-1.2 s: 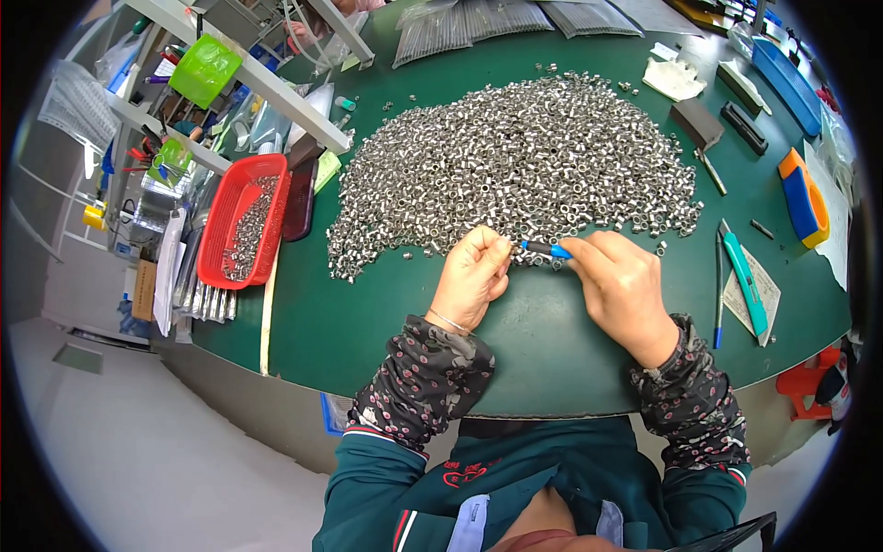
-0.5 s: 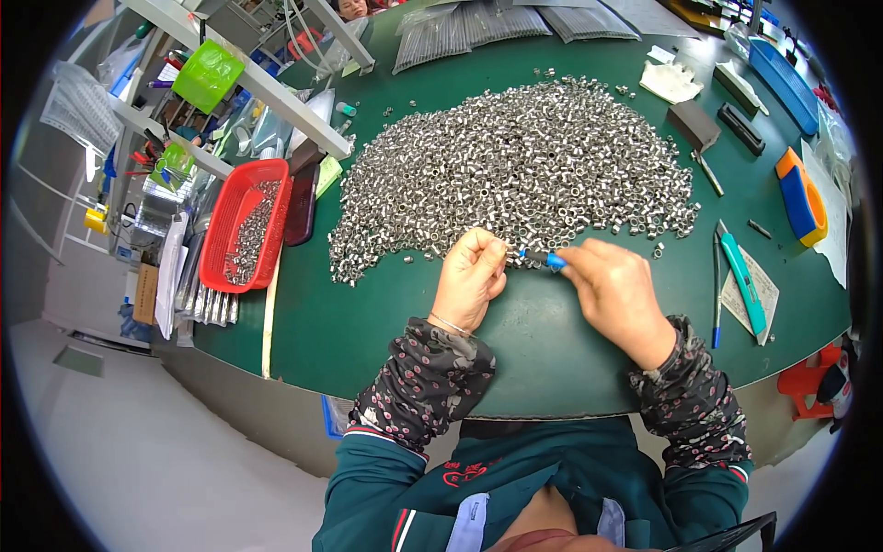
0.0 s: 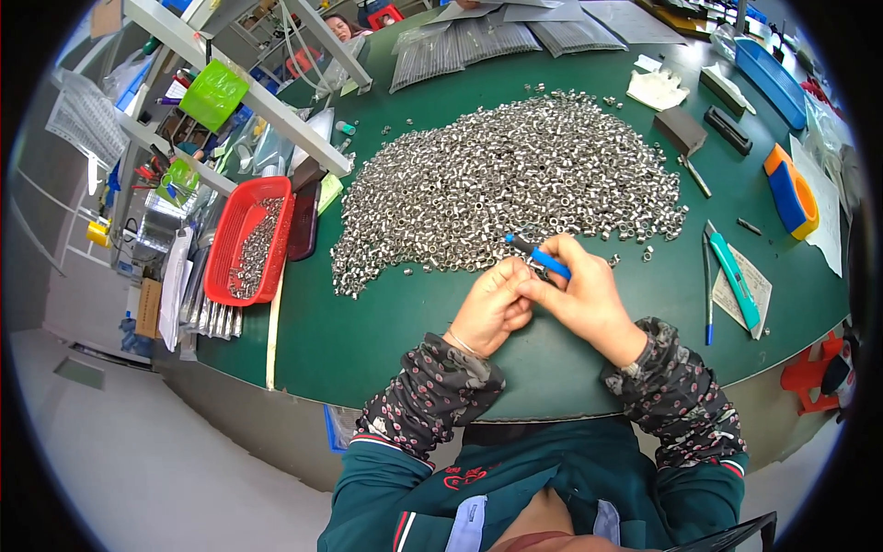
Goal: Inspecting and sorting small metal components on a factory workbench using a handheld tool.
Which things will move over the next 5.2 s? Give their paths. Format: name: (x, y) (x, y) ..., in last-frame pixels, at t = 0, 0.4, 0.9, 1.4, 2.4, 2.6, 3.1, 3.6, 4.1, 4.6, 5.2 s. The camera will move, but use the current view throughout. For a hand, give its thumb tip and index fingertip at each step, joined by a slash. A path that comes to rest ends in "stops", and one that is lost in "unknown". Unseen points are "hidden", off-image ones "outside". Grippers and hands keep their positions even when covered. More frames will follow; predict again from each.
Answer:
blue and black deburring tool: (539, 257) (547, 257) (540, 268) (546, 267) (551, 260) (544, 270) (546, 261) (545, 277) (559, 253) (550, 262) (541, 275)
small silver metal ring: (528, 275) (485, 244) (492, 248) (502, 256) (492, 246) (496, 250) (506, 255) (506, 260) (489, 246) (498, 245) (505, 262)
left hand: (516, 264)/(526, 279) (470, 245)/(480, 243) (478, 247)/(488, 248) (493, 253)/(497, 254) (479, 244)/(490, 249) (483, 247)/(493, 249) (496, 253)/(501, 255) (495, 254)/(501, 258) (474, 245)/(486, 247) (484, 245)/(496, 241) (495, 253)/(502, 256)
right hand: (528, 281)/(548, 259) (558, 267)/(561, 255) (555, 278)/(553, 264) (561, 274)/(561, 264) (565, 267)/(561, 259) (559, 278)/(557, 268) (562, 271)/(562, 260) (563, 280)/(562, 272) (571, 261)/(567, 253) (564, 271)/(562, 261) (559, 285)/(557, 274)

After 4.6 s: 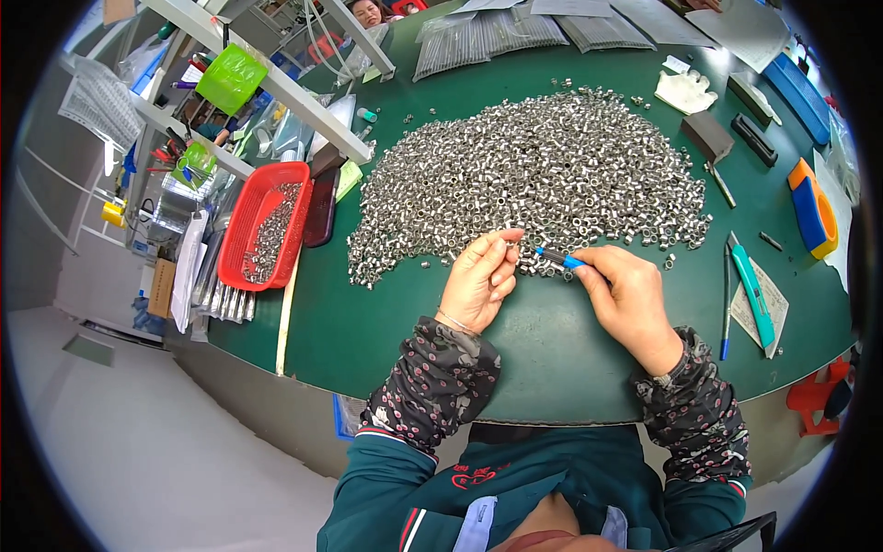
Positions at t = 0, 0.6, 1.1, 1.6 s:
small silver metal ring: (516, 240) (522, 258) (512, 247) (519, 248)

